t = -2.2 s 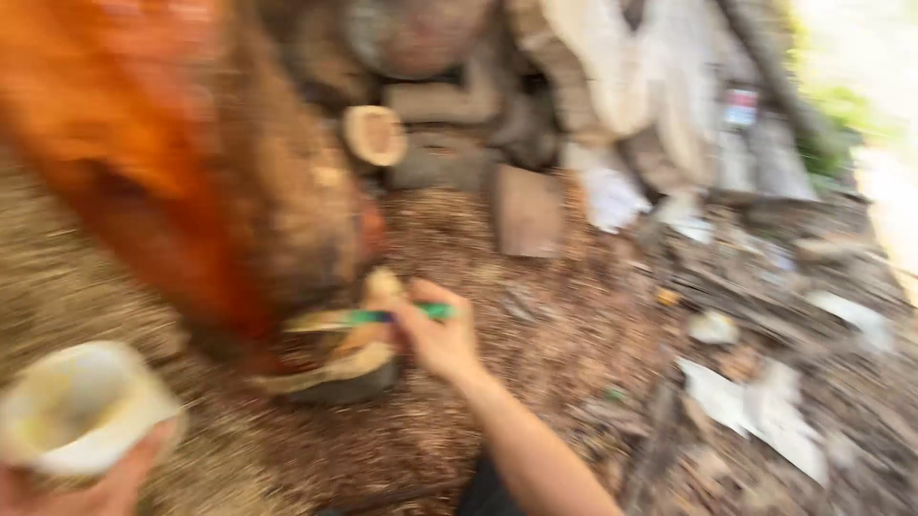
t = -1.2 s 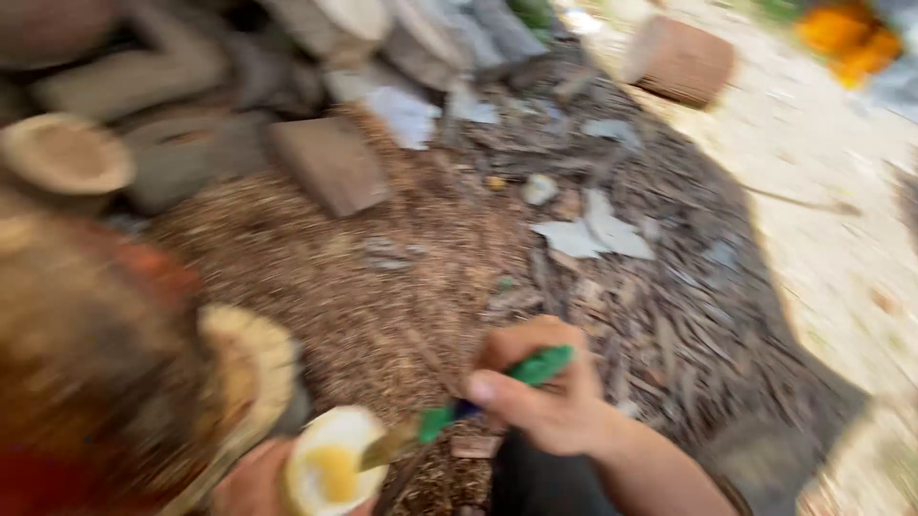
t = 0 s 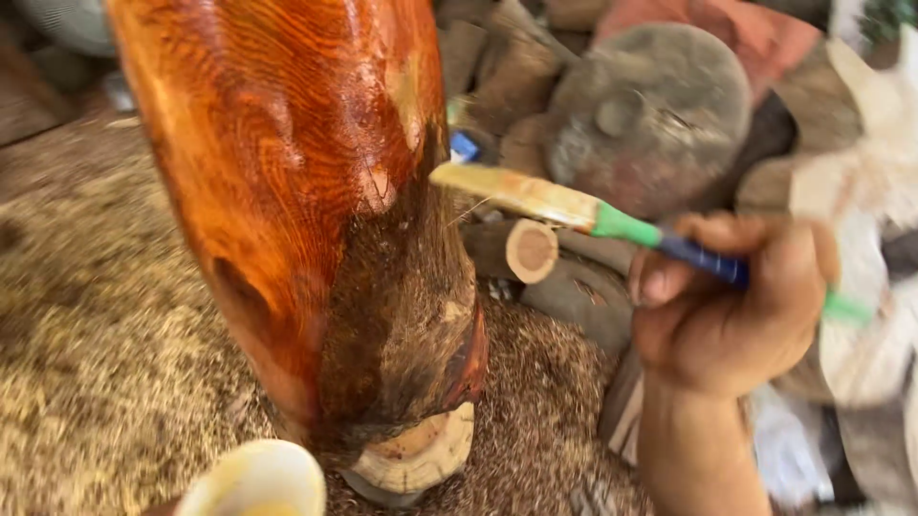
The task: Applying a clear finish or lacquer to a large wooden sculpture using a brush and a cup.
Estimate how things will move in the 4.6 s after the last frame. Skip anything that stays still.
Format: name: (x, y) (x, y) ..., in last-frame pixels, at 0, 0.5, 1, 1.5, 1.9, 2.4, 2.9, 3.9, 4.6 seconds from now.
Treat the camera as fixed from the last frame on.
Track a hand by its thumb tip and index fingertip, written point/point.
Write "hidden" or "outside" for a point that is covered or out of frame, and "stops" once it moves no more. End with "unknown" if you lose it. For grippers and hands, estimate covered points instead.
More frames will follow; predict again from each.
green and blue paintbrush: (645, 235) (584, 299) (546, 316) (541, 284) (553, 339) (560, 114) (562, 284) outside outside
white plastic cup with yellow label: outside outside outside (432, 471) (499, 389) (371, 409) outside (251, 507) outside
right hand: (785, 251)/(708, 262) (621, 323)/(602, 312) (560, 296)/(558, 317) (569, 272)/(558, 284) (534, 313)/(554, 329) (590, 74)/(577, 110) (577, 269)/(565, 276) outside outside

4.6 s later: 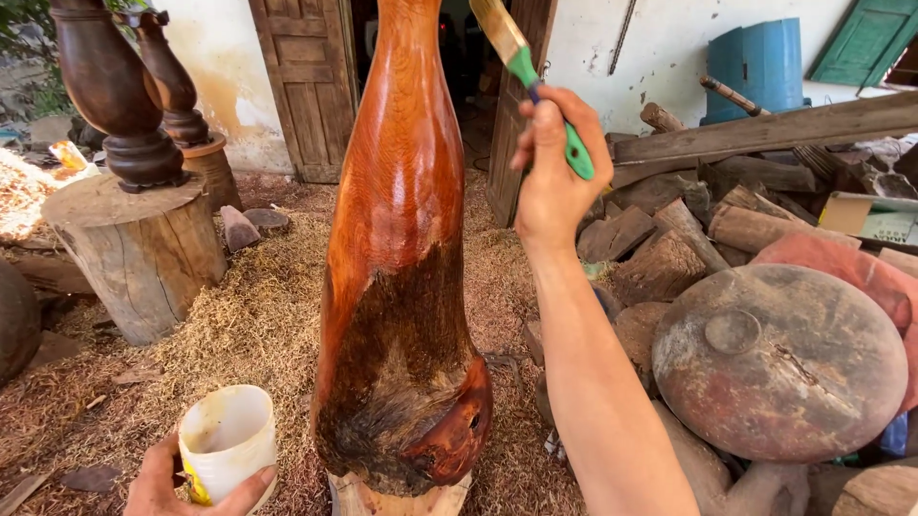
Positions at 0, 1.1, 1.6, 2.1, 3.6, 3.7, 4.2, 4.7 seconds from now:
green and blue paintbrush: (531, 83) (447, 176) (536, 386) (582, 233) outside (488, 473) outside (622, 387)
white plastic cup with yellow label: (228, 446) (223, 480) (220, 486) (236, 508) outside outside outside outside
left hand: (262, 468)/(192, 431) (259, 501)/(194, 465) (255, 506)/(191, 462) (286, 515)/(226, 466) outside/(225, 512) outside outside outside/(370, 515)
right hand: (533, 115)/(531, 95) (473, 202)/(450, 201) (569, 401)/(539, 399) (603, 277)/(598, 267) outside (510, 499)/(503, 501) outside (625, 402)/(624, 395)

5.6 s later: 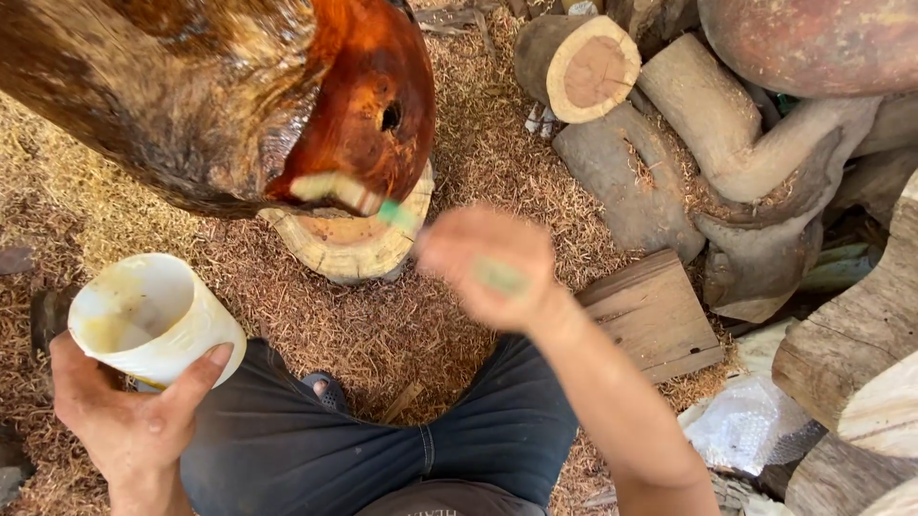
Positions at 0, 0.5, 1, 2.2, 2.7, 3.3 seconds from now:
green and blue paintbrush: (409, 225) (401, 270) (516, 136) (478, 202) (401, 257) (445, 305)
white plastic cup with yellow label: (152, 324) (164, 326) (169, 325) (217, 324) (257, 322) (396, 293)
left hand: (220, 344)/(128, 316) (227, 349)/(135, 312) (226, 355)/(158, 321) (275, 346)/(187, 307) (305, 343)/(225, 316) (402, 320)/(367, 273)
right hand: (440, 256)/(426, 250) (438, 301)/(425, 286) (533, 136)/(522, 130) (489, 241)/(481, 228) (426, 300)/(416, 288) (435, 315)/(429, 303)

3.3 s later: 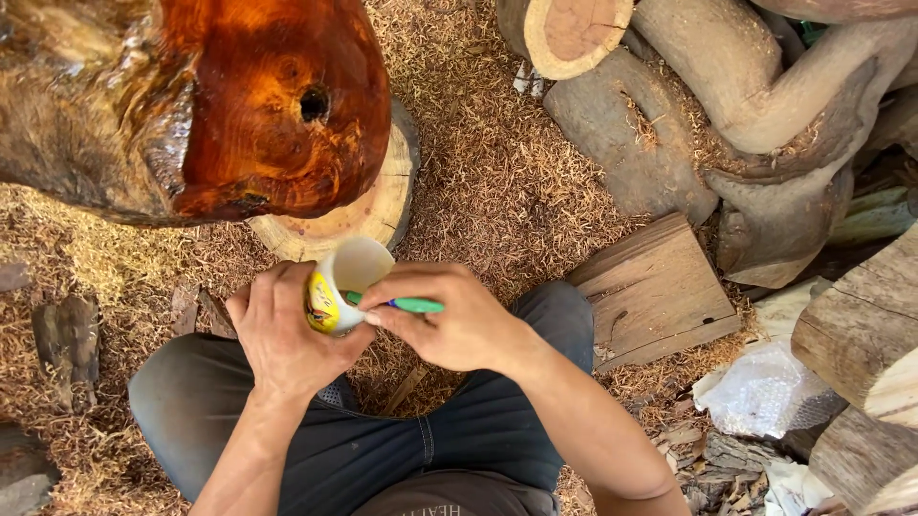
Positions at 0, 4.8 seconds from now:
green and blue paintbrush: (384, 301) (452, 156)
right hand: (373, 313)/(367, 301) (457, 168)/(448, 164)

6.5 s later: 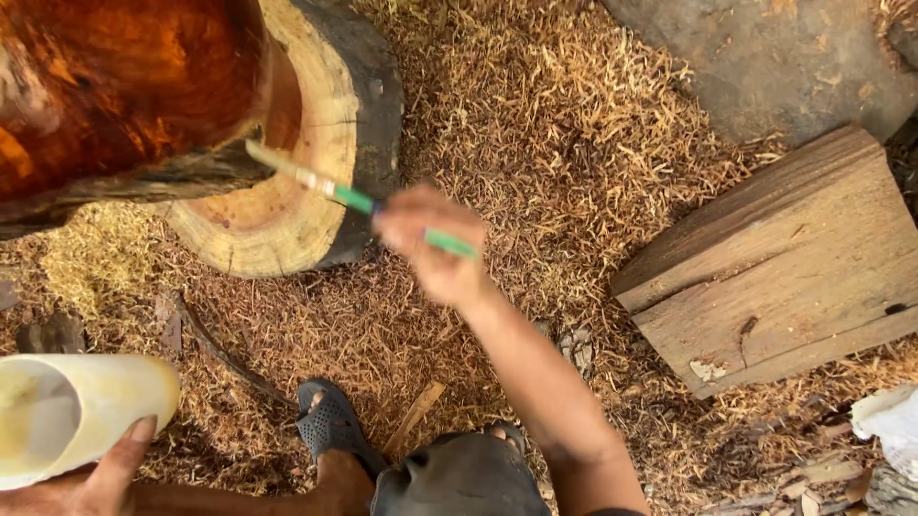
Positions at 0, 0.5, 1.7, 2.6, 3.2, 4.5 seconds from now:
green and blue paintbrush: (364, 204) (347, 193) outside outside outside outside
white plastic cup with yellow label: (80, 416) (53, 408) (69, 367) outside outside (104, 342)
left hand: (142, 422)/(86, 394) (87, 418)/(63, 390) (83, 418)/(17, 321) outside outside (140, 374)/(63, 325)
right hand: (396, 240)/(383, 233) (372, 226)/(357, 220) outside outside outside outside

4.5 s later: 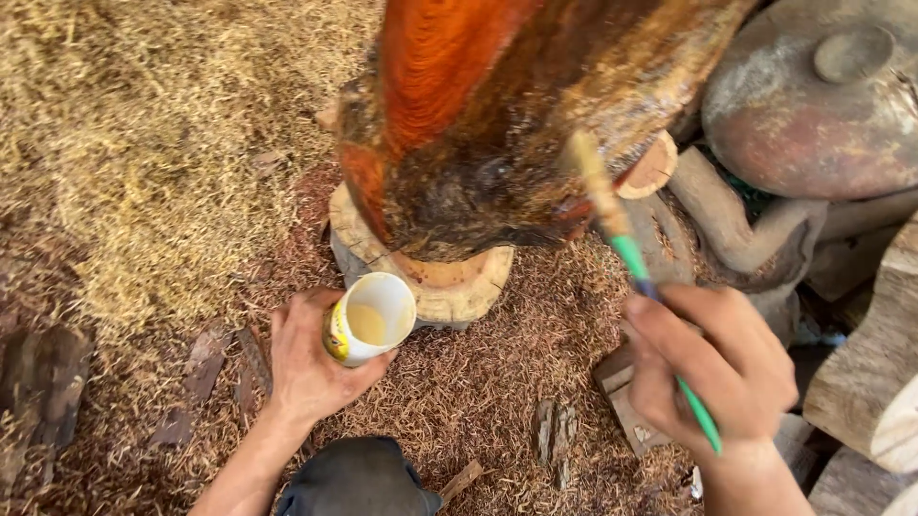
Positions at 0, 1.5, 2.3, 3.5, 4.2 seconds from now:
green and blue paintbrush: (643, 284) (589, 270) (431, 322) (442, 307) (471, 305)
white plastic cup with yellow label: (370, 318) (356, 290) (327, 329) (338, 331) (342, 330)
left hand: (386, 353)/(341, 298) (381, 321)/(322, 275) (350, 357)/(296, 316) (359, 357)/(304, 319) (363, 357)/(312, 312)
right hand: (624, 305)/(623, 298) (548, 303)/(552, 301) (424, 364)/(428, 339) (443, 333)/(440, 322) (462, 341)/(459, 319)

